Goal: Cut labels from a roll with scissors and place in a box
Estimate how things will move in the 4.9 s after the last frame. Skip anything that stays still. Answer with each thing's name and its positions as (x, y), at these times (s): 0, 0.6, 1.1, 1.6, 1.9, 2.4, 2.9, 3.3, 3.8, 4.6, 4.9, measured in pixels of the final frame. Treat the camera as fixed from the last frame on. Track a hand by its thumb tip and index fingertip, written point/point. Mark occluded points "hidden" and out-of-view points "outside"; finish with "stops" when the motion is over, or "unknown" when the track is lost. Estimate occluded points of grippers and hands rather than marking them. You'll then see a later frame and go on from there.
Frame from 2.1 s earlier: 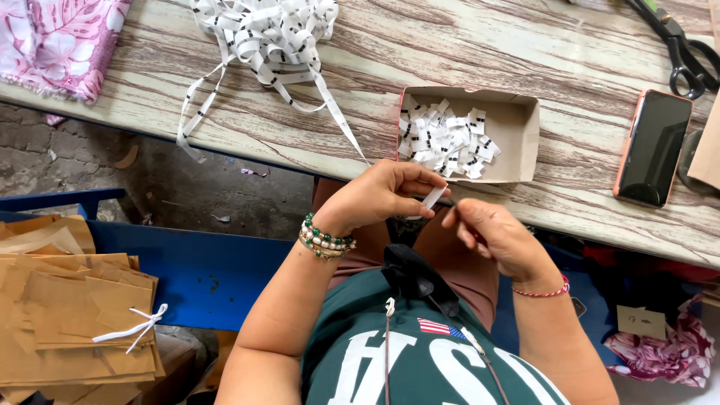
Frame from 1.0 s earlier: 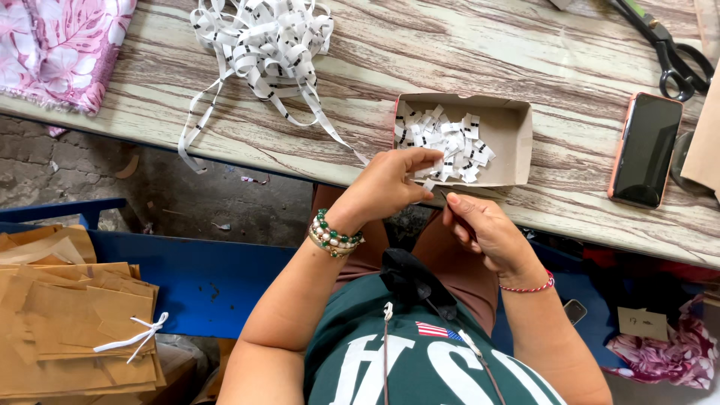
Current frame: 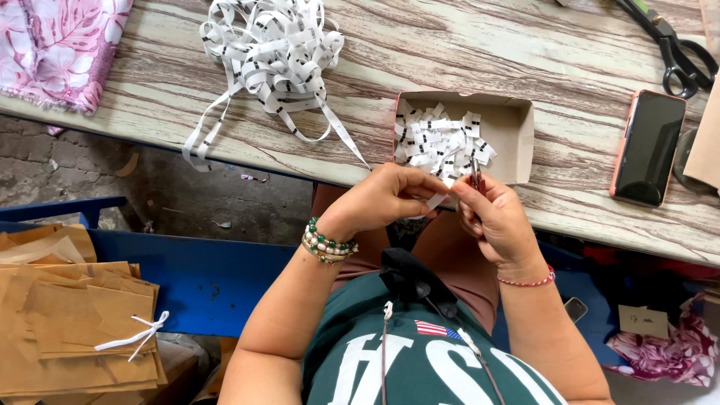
tangled white label ribbon: (273, 58) (275, 62) (275, 58) (274, 58) (275, 57) (278, 64) (283, 71) (283, 70) (282, 69) (281, 68) (281, 62)
small red thread snips: (476, 178) (452, 223) (448, 220) (459, 183) (469, 174) (474, 174) (454, 218) (451, 218) (455, 183) (490, 168) (505, 183)
left hand: (425, 208)/(449, 189) (424, 215)/(445, 186) (425, 216)/(448, 187) (431, 203)/(457, 152) (429, 193)/(448, 141) (430, 197)/(448, 185) (427, 208)/(446, 180) (423, 209)/(446, 180) (425, 206)/(446, 169) (415, 153)/(427, 129) (331, 120)/(321, 75)
right hand: (460, 183)/(456, 187) (445, 200)/(442, 227) (441, 201)/(436, 228) (441, 194)/(443, 197) (451, 181)/(451, 184) (460, 178)/(456, 182) (445, 193)/(444, 228) (440, 192)/(433, 221) (445, 189)/(443, 202) (468, 178)/(468, 176) (482, 192)/(480, 190)

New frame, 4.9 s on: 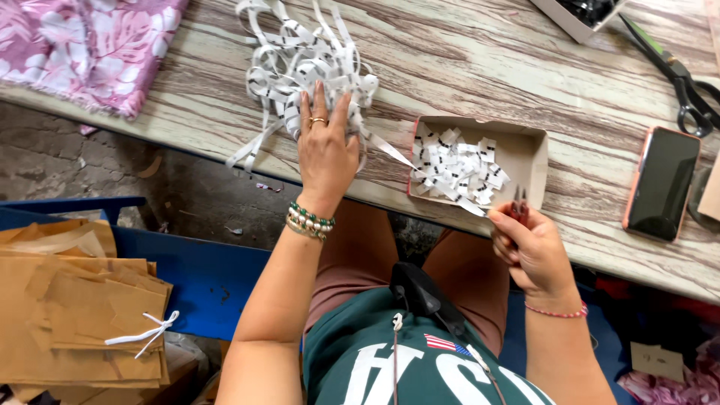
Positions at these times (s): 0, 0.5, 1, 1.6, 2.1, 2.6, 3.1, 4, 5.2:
tangled white label ribbon: (312, 81) (327, 80) (339, 27) (312, 48) outside outside (311, 24) (296, 55) (299, 65)
small red thread snips: (519, 207) (651, 255) (695, 279) (628, 256) (704, 345) (554, 283) (499, 206) (463, 243) (460, 244)
left hand: (353, 137)/(348, 95) (294, 55)/(303, 53) unknown
right hand: (496, 214)/(494, 212) (616, 276)/(608, 276) (682, 294)/(674, 288) (601, 270)/(595, 269) (659, 360)/(645, 360) (519, 283)/(520, 290) (472, 208)/(470, 208) (459, 222)/(450, 250) (452, 222)/(449, 249)

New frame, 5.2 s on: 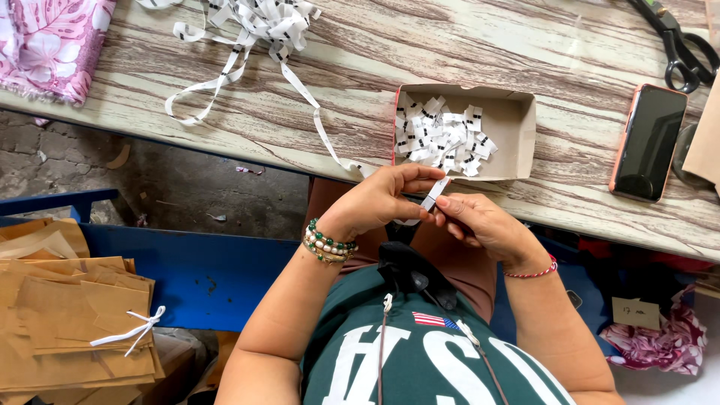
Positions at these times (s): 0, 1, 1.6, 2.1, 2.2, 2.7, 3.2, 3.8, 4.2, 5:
tangled white label ribbon: (261, 27) (260, 13) (253, 3) (256, 12) (257, 13) (259, 17) (259, 18) (259, 13) stops
small red thread snips: (450, 217) (454, 206) (465, 177) (478, 165) (477, 174) (453, 214) (451, 212) (462, 195) (459, 174) (453, 203)
left hand: (428, 215)/(444, 175) (433, 206)/(449, 159) (430, 193)/(446, 125) (431, 204)/(447, 181) (429, 207)/(445, 178) (426, 215)/(445, 179) (427, 216)/(450, 180) (424, 185)/(440, 137) (431, 194)/(448, 142) (424, 208)/(439, 174)
right hand: (441, 194)/(438, 223) (449, 188)/(443, 215) (448, 185)/(445, 184) (458, 174)/(458, 177) (468, 175)/(458, 187) (447, 190)/(443, 222) (443, 194)/(442, 222) (461, 179)/(450, 202) (439, 184)/(440, 183) (454, 189)/(443, 212)

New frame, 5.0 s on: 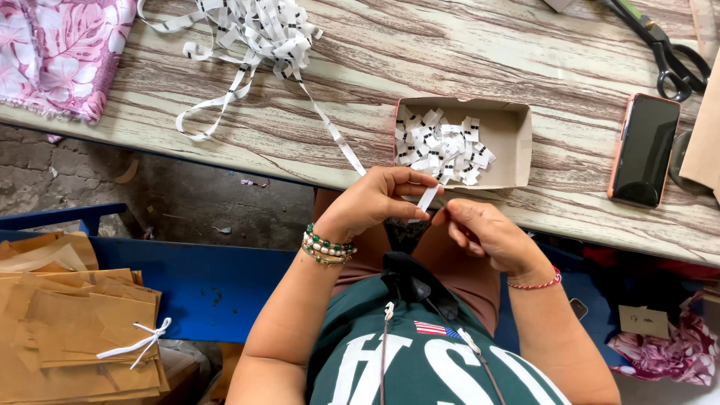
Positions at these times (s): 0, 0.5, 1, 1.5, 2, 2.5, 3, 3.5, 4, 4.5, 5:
tangled white label ribbon: (261, 36) (261, 37) (251, 13) (263, 5) (267, 2) (273, 1) (273, 4) outside (278, 1) (275, 5) (272, 8)
small red thread snips: (452, 211) (446, 222) (456, 199) (462, 188) (458, 193) (442, 216) (441, 224) (447, 214) (458, 191) (458, 190) (442, 223)
left hand: (424, 217)/(438, 184) (423, 222)/(440, 191) (427, 204)/(437, 158) (433, 213)/(452, 151) (424, 215)/(437, 185) (423, 218)/(439, 187) (423, 224)/(441, 195) (429, 209)/(449, 174) (432, 208)/(458, 153) (427, 214)/(441, 189) (426, 223)/(440, 195)
right hand: (452, 199)/(443, 221) (438, 201)/(437, 227) (454, 188)/(445, 208) (440, 197)/(440, 197) (458, 188)/(450, 207) (442, 205)/(452, 239) (435, 209)/(436, 235) (446, 203)/(441, 228) (438, 199)/(439, 195) (461, 188)/(449, 204) (437, 206)/(434, 235)

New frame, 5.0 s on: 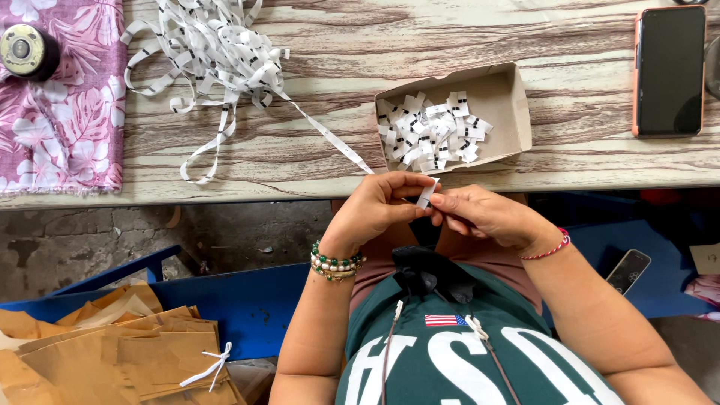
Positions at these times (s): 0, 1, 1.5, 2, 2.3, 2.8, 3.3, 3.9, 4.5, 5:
tangled white label ribbon: (221, 52) (218, 50) (219, 50) (221, 66) (225, 71) (229, 72) (229, 73) (228, 74) (228, 75) (240, 86)
small red thread snips: (443, 209) (448, 181) (456, 158) (456, 176) (442, 205) (440, 208) (441, 194) (448, 168) (449, 164) (459, 159)
left hand: (425, 214)/(434, 182) (414, 187)/(417, 136) (420, 200)/(428, 166) (420, 206)/(427, 171) (421, 211)/(431, 171) (423, 213)/(435, 173) (420, 204)/(429, 158) (416, 195)/(425, 131) (418, 196)/(424, 144) (420, 204)/(431, 173)
right hand: (434, 194)/(438, 223) (444, 171)/(441, 196) (435, 175)/(436, 175) (456, 172)/(447, 194) (441, 192)/(442, 221) (430, 193)/(436, 222) (438, 184)/(443, 213) (428, 182)/(426, 176) (428, 181)/(428, 178) (450, 162)/(446, 175)

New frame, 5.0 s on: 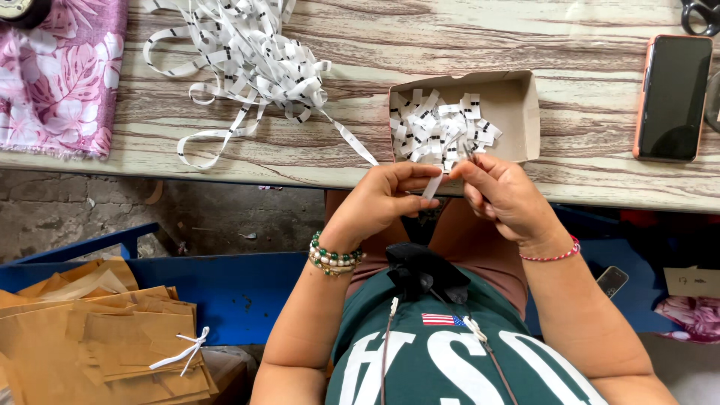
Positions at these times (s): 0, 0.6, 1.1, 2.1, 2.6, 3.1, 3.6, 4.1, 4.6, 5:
tangled white label ribbon: (257, 61) (262, 69) (261, 69) (276, 83) (274, 79) (275, 79) (275, 78) (275, 79) (278, 84) (281, 87)
small red thread snips: (471, 162) (450, 206) (454, 197) (473, 162) (455, 200) (452, 208) (463, 194) (468, 161) (466, 186) (450, 205)
left hand: (429, 203)/(442, 172) (433, 213)/(447, 178) (432, 196)/(443, 155) (430, 201)/(452, 182) (433, 208)/(448, 169) (432, 211)/(449, 173) (427, 189)/(445, 148) (430, 191)/(444, 152) (425, 195)/(439, 168) (427, 203)/(443, 172)
right hand: (462, 164)/(456, 176) (444, 189)/(447, 218) (452, 180)/(451, 209) (450, 173)/(452, 174) (452, 186)/(458, 218) (444, 191)/(446, 218) (457, 172)/(451, 201) (442, 173)/(444, 173) (464, 172)/(450, 194) (442, 186)/(441, 216)

